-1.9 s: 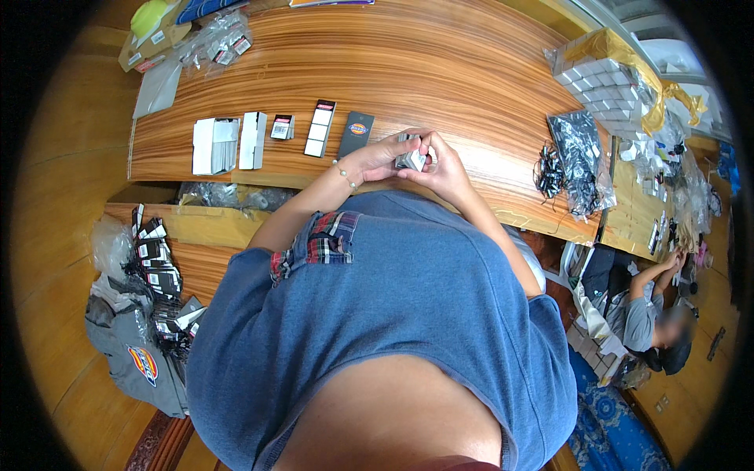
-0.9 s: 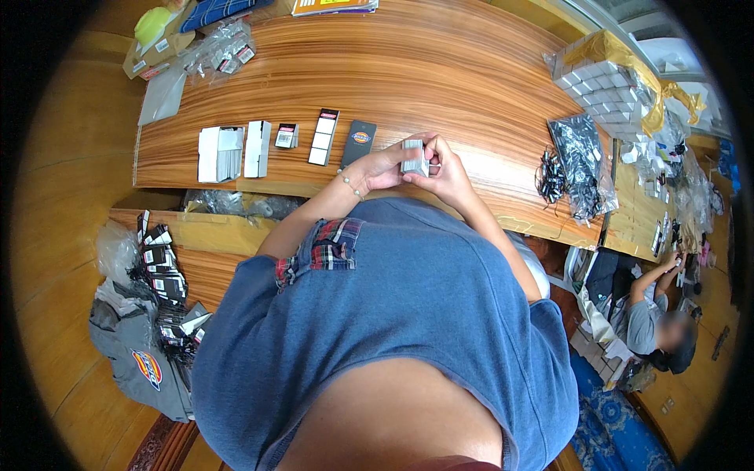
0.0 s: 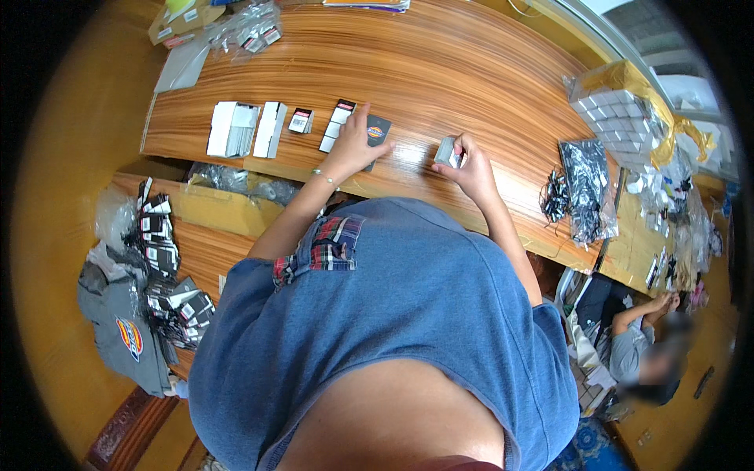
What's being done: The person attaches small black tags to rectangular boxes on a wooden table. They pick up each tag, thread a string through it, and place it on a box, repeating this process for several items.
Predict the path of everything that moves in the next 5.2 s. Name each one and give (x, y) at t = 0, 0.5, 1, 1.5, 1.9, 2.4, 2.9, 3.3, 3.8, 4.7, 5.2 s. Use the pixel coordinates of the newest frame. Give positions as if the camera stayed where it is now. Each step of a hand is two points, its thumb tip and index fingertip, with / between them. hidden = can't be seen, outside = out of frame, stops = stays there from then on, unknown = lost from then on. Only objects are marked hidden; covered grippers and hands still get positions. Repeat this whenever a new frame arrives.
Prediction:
stack of small barcode tags: (448, 152) (439, 165) (426, 164) (433, 161) stops
stack of black logo tags: (373, 138) (393, 149) (393, 157) stops
stack of long white label tags: (337, 125) (337, 125) (346, 117) (351, 144) (349, 153) stops
bundle of black tag strings: (555, 197) (555, 197) (555, 197) (555, 197) (555, 197) (555, 197) (555, 197) (555, 197) (555, 197) (555, 197) (537, 190)
left hand: (392, 145)/(364, 104) (399, 164)/(386, 118) (358, 124)/(341, 97) (359, 140)/(350, 112) (404, 137)/(395, 111) (300, 164)/(334, 157) (287, 202)/(306, 198) (325, 205)/(325, 204) (390, 173)/(398, 156) (386, 134)/(388, 110) (384, 144)/(387, 126)
right hand: (437, 167)/(463, 155) (439, 174)/(446, 158) (425, 173)/(430, 154) (448, 154)/(456, 143) (482, 390)/(455, 389) (480, 176)/(480, 159) (422, 196)/(415, 186) (421, 195)/(410, 179) (427, 200)/(420, 190) (527, 237)/(512, 236) (539, 198)/(543, 191)

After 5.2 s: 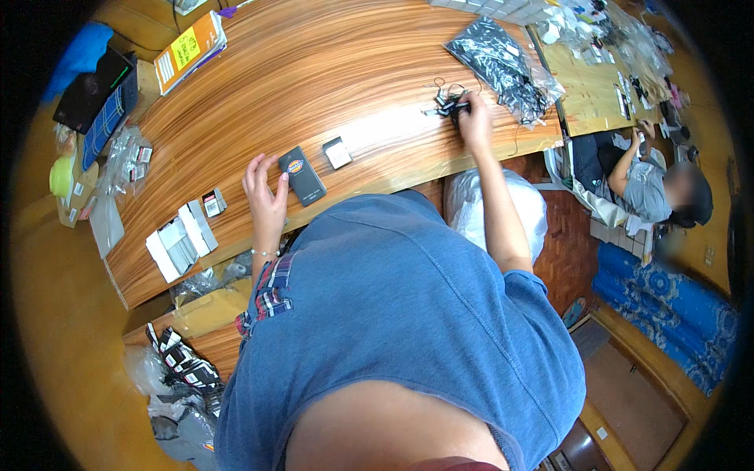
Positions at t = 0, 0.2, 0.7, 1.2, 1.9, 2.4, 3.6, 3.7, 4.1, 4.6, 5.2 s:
stack of small barcode tags: (337, 153) (337, 153) (337, 153) (337, 153) (333, 156) (331, 160) (318, 181) stops
stack of black logo tags: (302, 175) (302, 175) (302, 175) (302, 175) (305, 175) (305, 175) (313, 197) stops
bundle of black tag strings: (454, 104) (464, 92) (458, 99) (445, 105) (439, 110) stops
black logo hang tag: hidden hidden hidden hidden hidden hidden (306, 177) (320, 173) (324, 166) (346, 161) (361, 164)
small barcode tag: hidden hidden hidden hidden hidden hidden (336, 147) (331, 156) (324, 156) (346, 155) (365, 159)
black string with plastic seal: hidden hidden hidden hidden hidden hidden hidden hidden (411, 122) (418, 102) (365, 123)
left hand: (283, 175)/(274, 159) (274, 177)/(263, 163) (273, 179)/(263, 163) (271, 182)/(263, 168) (304, 163)/(296, 143) (306, 166)/(295, 145) (304, 162)/(296, 146) (314, 160)/(303, 143) (317, 155)/(308, 141) (335, 154)/(332, 141) (357, 155)/(360, 144)
right hand: (462, 108)/(461, 100) (478, 86)/(480, 78) (482, 68)/(475, 66) (462, 91)/(463, 85) (337, 141)/(333, 133) (341, 154)/(338, 141) (337, 147)/(335, 136) (331, 152)/(331, 136) (409, 121)/(410, 115) (427, 94)/(427, 85) (406, 74)/(405, 65)

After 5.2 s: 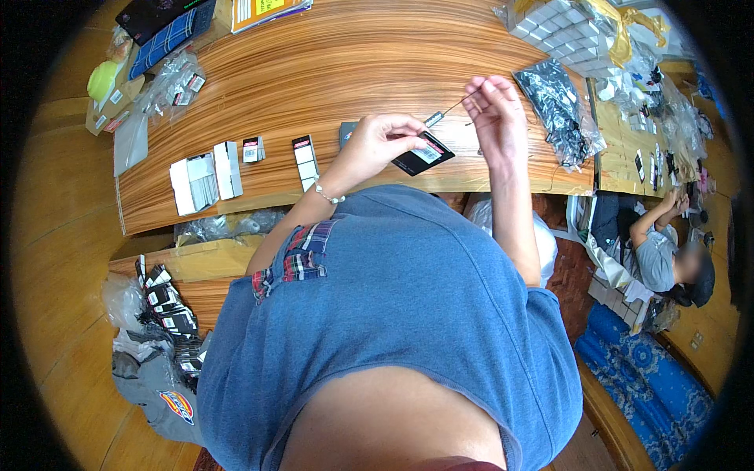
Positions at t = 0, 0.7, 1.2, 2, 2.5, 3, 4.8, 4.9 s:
black logo hang tag: (422, 153) (405, 113) (404, 124) (404, 119) (409, 105) (383, 96) (398, 96) (400, 96)
small barcode tag: (426, 150) (410, 107) (411, 114) hidden hidden hidden (396, 100) (398, 100)
black string with plastic seal: (438, 117) (426, 143) (426, 139) (426, 133) (424, 130) (423, 127) hidden hidden
left hand: (421, 143)/(426, 134) (400, 106)/(398, 93) (408, 112)/(405, 102) (409, 125)/(414, 110) (408, 124)/(415, 114) (408, 135)/(420, 130) (389, 99)/(390, 81) (390, 100)/(393, 82)
right hand: (489, 86)/(490, 78) (430, 109)/(433, 102) (424, 107)/(430, 105) (422, 116)/(434, 108) (432, 113)/(427, 103) (425, 119)/(423, 120) (415, 94)/(422, 86) (417, 93)/(423, 87)

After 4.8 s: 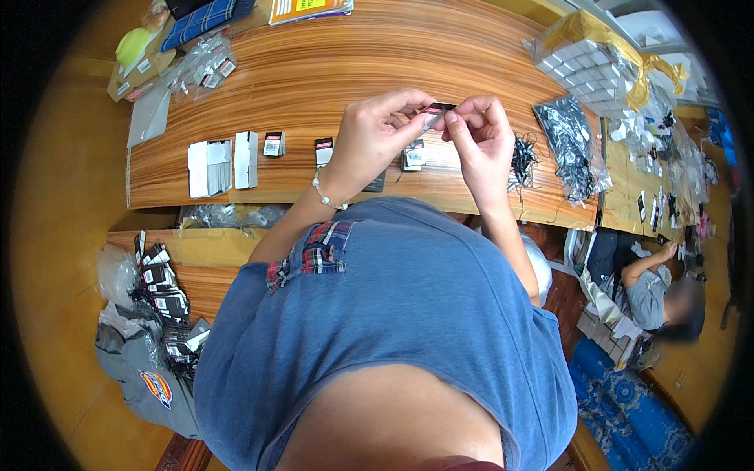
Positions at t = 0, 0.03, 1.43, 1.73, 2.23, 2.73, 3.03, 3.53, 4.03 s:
black logo hang tag: (434, 115) (435, 116) (417, 133) (438, 131) (443, 159) (423, 134) (418, 135) (431, 125) (422, 125)
black string with plastic seal: hidden hidden hidden (452, 109) (446, 111) (466, 98) (466, 102) (429, 109) (443, 115)
left hand: (425, 117)/(429, 101) (426, 118)/(431, 102) (426, 126)/(436, 120) (417, 124)/(426, 119) (419, 120)/(421, 118) (431, 124)/(427, 106) (432, 129)/(426, 114) (429, 118)/(425, 105) (419, 116)/(431, 115)
right hand: (449, 116)/(457, 110) (451, 116)/(458, 111) (449, 106)/(442, 105) (505, 85)/(498, 84) (508, 88)/(495, 82) (500, 78)/(490, 72) (527, 83)/(519, 78) (466, 111)/(464, 98) (452, 118)/(455, 107)

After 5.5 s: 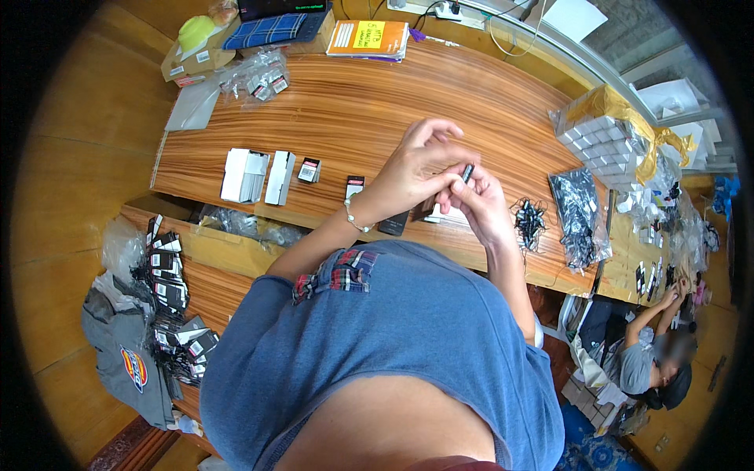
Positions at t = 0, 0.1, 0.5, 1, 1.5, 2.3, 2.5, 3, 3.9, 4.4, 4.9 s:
stack of small barcode tags: (434, 212) (434, 212) (434, 212) (434, 212) (434, 212) (434, 212) (434, 212) (432, 204) (457, 208) stops
stack of black logo tags: (394, 220) (394, 220) (394, 220) (394, 220) (394, 220) (394, 220) (394, 220) (396, 207) (406, 198) stops
stack of long white label tags: (355, 188) (355, 188) (355, 188) (355, 188) (355, 188) (355, 188) (355, 188) (355, 213) (358, 194) stops
black logo hang tag: hidden hidden (412, 176) (401, 128) (393, 145) stops
small barcode tag: hidden hidden hidden (404, 113) (394, 133) stops
black string with plastic seal: (467, 173) (470, 163) (467, 114) (432, 76) (403, 99) stops
black logo hang tag: hidden hidden hidden hidden hidden hidden hidden hidden (410, 209) (440, 216) (448, 221)
small barcode tag: hidden hidden hidden hidden hidden hidden hidden hidden (435, 201) (444, 213) (452, 216)
left hand: (459, 177)/(470, 164) (446, 163)/(452, 131) (437, 159)/(434, 120) (409, 115)/(411, 103) (394, 132)/(395, 119) (383, 163)/(372, 135) (389, 175)/(383, 151) (395, 199)/(399, 176) (409, 197)/(412, 178) (442, 208)/(448, 189) (449, 209)/(456, 196)
right hand: (457, 179)/(449, 176) (459, 164)/(445, 167) (464, 114)/(445, 119) (450, 62)/(439, 72) (414, 65)/(410, 71) (419, 70)/(423, 62) (434, 100)/(435, 94) (437, 209)/(439, 192) (430, 200)/(436, 193) (448, 209)/(461, 198) (506, 234)/(509, 240)

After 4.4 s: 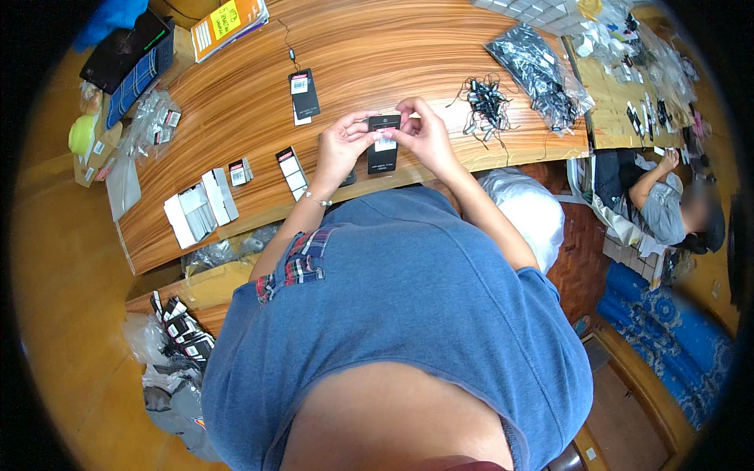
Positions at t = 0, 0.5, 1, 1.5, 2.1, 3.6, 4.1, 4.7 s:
black logo hang tag: (383, 144) (393, 144) (435, 144) (432, 147) (395, 102) (400, 89) (400, 90) (390, 96)
small barcode tag: (385, 139) (395, 137) (441, 139) (437, 143) (396, 94) hidden hidden hidden
black string with plastic seal: hidden (475, 119) (486, 105) (457, 108) (416, 121) (409, 119) (409, 98) (405, 91)
left hand: (379, 135)/(376, 112) (388, 132)/(388, 115) (442, 132)/(451, 118) (439, 135)/(448, 123) (392, 89)/(390, 73) (400, 94)/(404, 80) (399, 95)/(404, 82) (386, 101)/(390, 90)
right hand: (387, 132)/(396, 114) (470, 125)/(477, 130) (496, 100)/(502, 105) (498, 82)/(500, 78) (419, 83)/(420, 72) (410, 87)/(421, 74) (408, 87)/(411, 70) (471, 45)/(462, 45)

